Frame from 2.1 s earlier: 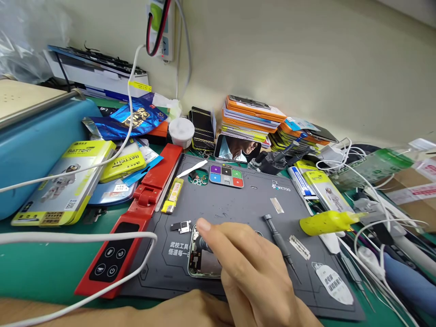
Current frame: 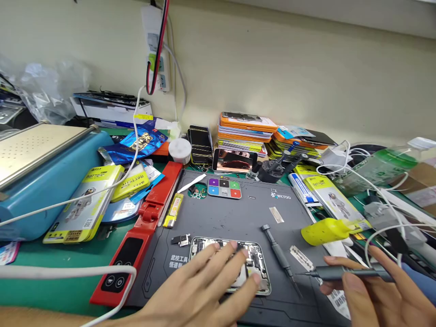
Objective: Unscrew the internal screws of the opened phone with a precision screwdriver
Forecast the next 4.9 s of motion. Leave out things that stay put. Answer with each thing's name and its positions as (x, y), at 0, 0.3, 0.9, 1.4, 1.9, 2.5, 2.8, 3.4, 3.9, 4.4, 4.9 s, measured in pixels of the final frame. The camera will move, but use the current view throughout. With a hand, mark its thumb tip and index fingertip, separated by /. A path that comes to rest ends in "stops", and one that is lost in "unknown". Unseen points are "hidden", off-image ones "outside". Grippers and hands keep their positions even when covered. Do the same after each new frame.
opened phone chassis: (228, 266) (231, 268) (226, 274) (219, 259) (230, 273) (235, 266) (236, 265) (237, 265) (237, 264) (236, 255) (235, 256)
gray precision screwdriver: (341, 272) (319, 268) (313, 264) (311, 262) (313, 261) (313, 262) (313, 261) (313, 261) (313, 260) (307, 261) (320, 263)
left hand: (240, 308)/(256, 276) (228, 289)/(235, 242) (205, 300)/(237, 258) (224, 294)/(236, 246) outside/(236, 281) outside/(245, 276) outside/(256, 291) outside/(250, 310) outside/(247, 312) (237, 319)/(252, 304) (214, 274)/(221, 258)
right hand: (338, 264)/(362, 244) (321, 269)/(338, 244) (318, 270)/(328, 242) (315, 267)/(327, 240) (315, 267)/(327, 238) (315, 268)/(328, 238) (315, 268)/(329, 239) (314, 267)/(326, 239) (314, 263)/(327, 235) (305, 269)/(321, 238) (319, 261)/(328, 235)

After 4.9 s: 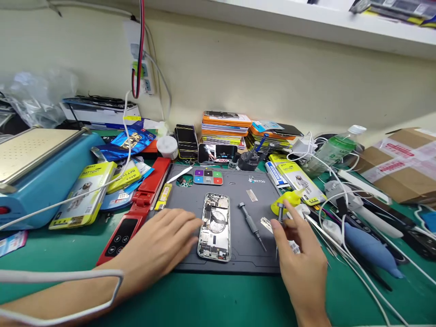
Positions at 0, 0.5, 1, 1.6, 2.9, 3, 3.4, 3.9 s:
gray precision screwdriver: (280, 223) (267, 224) (258, 217) stops
small black and silver phone component: (172, 219) (173, 220) (179, 224) (189, 223) stops
left hand: (196, 234)/(202, 225) (173, 227)/(175, 217) (179, 219)/(184, 221) (192, 227)/(192, 222) (189, 204)/(195, 210) (189, 204)/(194, 209) (187, 199)/(195, 203) (179, 188)/(193, 191)
right hand: (274, 219)/(284, 202) (264, 223)/(262, 210) (247, 226)/(249, 216) stops

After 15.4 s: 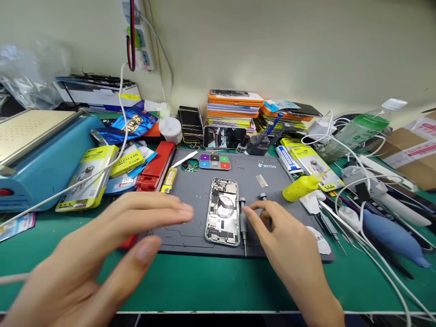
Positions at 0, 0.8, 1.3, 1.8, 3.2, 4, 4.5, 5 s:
gray precision screwdriver: (243, 223) (255, 213) (224, 182) (213, 188) (218, 176) (218, 176) (199, 183) (209, 183)
left hand: (155, 227)/(182, 217) (205, 258)/(202, 272) (205, 255)/(201, 269) (209, 256)/(202, 268) (214, 259)/(234, 242) (216, 260)/(232, 236) (216, 261)/(226, 245) (217, 260)/(233, 236)
right hand: (244, 206)/(249, 211) (252, 211)/(257, 213) (223, 186)/(230, 163) (216, 190)/(215, 183) (218, 178)/(223, 167) (217, 179)/(221, 169) (202, 186)/(200, 179) (213, 184)/(211, 175)

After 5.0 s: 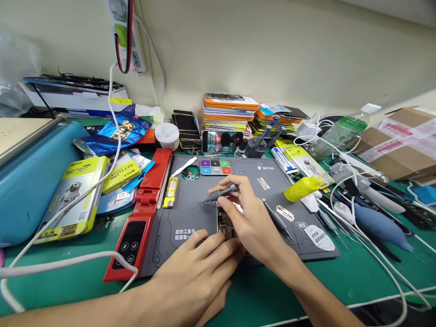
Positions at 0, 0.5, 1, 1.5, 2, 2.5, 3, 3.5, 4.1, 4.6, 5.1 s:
gray precision screwdriver: (219, 193) (231, 199) (273, 219) (266, 241) (260, 240) (260, 240) (268, 237) (267, 241) (266, 240) stops
left hand: (235, 276)/(248, 247) (234, 273)/(247, 249) (230, 265)/(245, 251) (239, 267)/(246, 252) (237, 261)/(243, 254) (233, 258)/(242, 253) (232, 259)/(244, 252) (234, 260)/(242, 253) (235, 260)/(243, 254) (235, 261)/(243, 254) (233, 254)/(244, 255)
right hand: (223, 195)/(220, 185) (234, 199)/(230, 185) (283, 219)/(289, 194) (280, 236)/(278, 209) (271, 237)/(272, 209) (270, 238)/(270, 209) (278, 236)/(282, 208) (276, 239)/(279, 211) (276, 238)/(278, 211) (273, 238)/(276, 210) (272, 239)/(275, 210)

